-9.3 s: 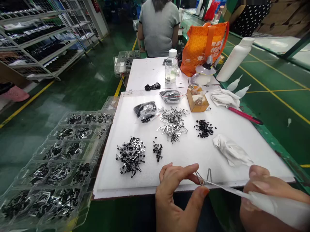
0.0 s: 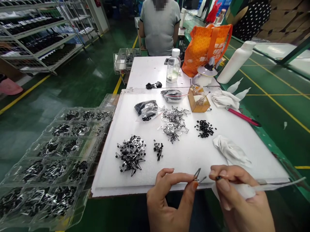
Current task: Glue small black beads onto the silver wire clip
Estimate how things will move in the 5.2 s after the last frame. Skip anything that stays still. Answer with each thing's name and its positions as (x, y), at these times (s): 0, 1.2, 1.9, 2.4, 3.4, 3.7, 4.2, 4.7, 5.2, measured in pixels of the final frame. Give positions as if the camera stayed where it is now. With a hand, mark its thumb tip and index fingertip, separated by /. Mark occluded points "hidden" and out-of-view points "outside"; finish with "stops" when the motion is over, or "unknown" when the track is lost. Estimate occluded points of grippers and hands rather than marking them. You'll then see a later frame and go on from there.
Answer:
silver wire clip: (199, 177) (205, 186) (206, 186) (207, 185) (190, 173) (181, 172) (189, 173) (180, 172) (188, 182)
white needle-tip glue bottle: (240, 191) (234, 191) (234, 192) (233, 190) (238, 97) (217, 94) (270, 158) (240, 122) (226, 106)
small black bead: (218, 178) (208, 185) (210, 185) (209, 184) (185, 166) (174, 165) (183, 167) (173, 164) hidden
thin metal applicator needle: hidden hidden hidden hidden hidden (202, 93) (208, 158) hidden hidden
left hand: (190, 179)/(194, 181) (197, 186)/(201, 193) (196, 185)/(205, 195) (194, 184)/(205, 194) (187, 167)/(177, 161) (176, 166)/(168, 157) (183, 168)/(175, 160) (175, 164)/(175, 154) (182, 180)/(189, 166)
right hand: (213, 180)/(218, 179) (208, 182)/(211, 189) (208, 182)/(211, 187) (207, 181)/(211, 172) (217, 94)/(222, 86) (204, 91)/(206, 96) (237, 144)/(235, 146) unknown

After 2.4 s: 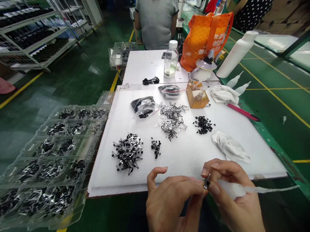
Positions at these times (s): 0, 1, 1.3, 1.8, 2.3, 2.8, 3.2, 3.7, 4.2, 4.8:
silver wire clip: (205, 185) (188, 171) (178, 172) (187, 173) (176, 172) (185, 183) (188, 182) (189, 179) (183, 166) (187, 170)
white needle-tip glue bottle: (232, 189) (238, 92) (216, 89) (273, 156) (240, 118) (225, 101) (224, 123) (223, 122) (235, 163) (230, 179)
small black bead: (207, 183) (182, 165) (171, 165) (180, 166) (169, 164) hidden hidden hidden (175, 165) (180, 170)
thin metal applicator needle: hidden hidden (200, 88) (206, 156) hidden hidden hidden hidden hidden hidden
left hand: (191, 184)/(203, 195) (184, 166)/(174, 159) (173, 166)/(165, 155) (179, 168)/(172, 158) (171, 165)/(172, 152) (178, 183)/(186, 166) (182, 178)/(191, 166) (186, 178)/(187, 162) (186, 165)/(176, 154) (190, 169)/(180, 156)
right hand: (205, 180)/(209, 171) (216, 89)/(221, 80) (202, 86)/(205, 91) (237, 142)/(234, 143) unknown

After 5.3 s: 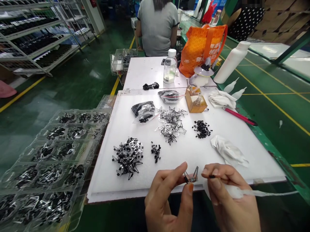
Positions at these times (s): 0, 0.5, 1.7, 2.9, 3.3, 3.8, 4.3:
silver wire clip: (192, 177) (197, 179) (185, 173) (183, 172) (183, 172) (185, 179) hidden
white needle-tip glue bottle: (231, 191) (226, 191) hidden (268, 162) (269, 117) (222, 138) (218, 179)
small black bead: (186, 179) (191, 182) (179, 175) (177, 176) (176, 175) (180, 186) hidden
small black bead: (212, 177) (203, 179) (192, 172) (190, 171) (190, 170) (190, 178) (205, 183)
thin metal applicator needle: hidden hidden hidden (209, 162) (229, 103) hidden hidden
left hand: (186, 178)/(186, 165) (189, 184)/(194, 171) (186, 174)/(178, 162) (181, 173)/(177, 166) (181, 175)/(176, 165) (174, 183)/(181, 172) (188, 188)/(198, 179)
right hand: (206, 174)/(210, 179) (199, 179)/(203, 182) unknown

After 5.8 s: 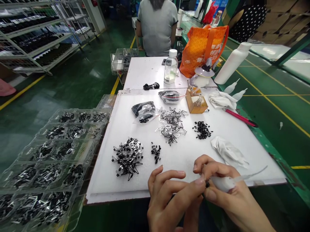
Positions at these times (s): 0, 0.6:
white needle-tip glue bottle: (224, 184) (220, 165)
left hand: (189, 189)/(205, 185) (124, 160)/(119, 149)
right hand: (203, 192)/(198, 184) (200, 158)/(198, 155)

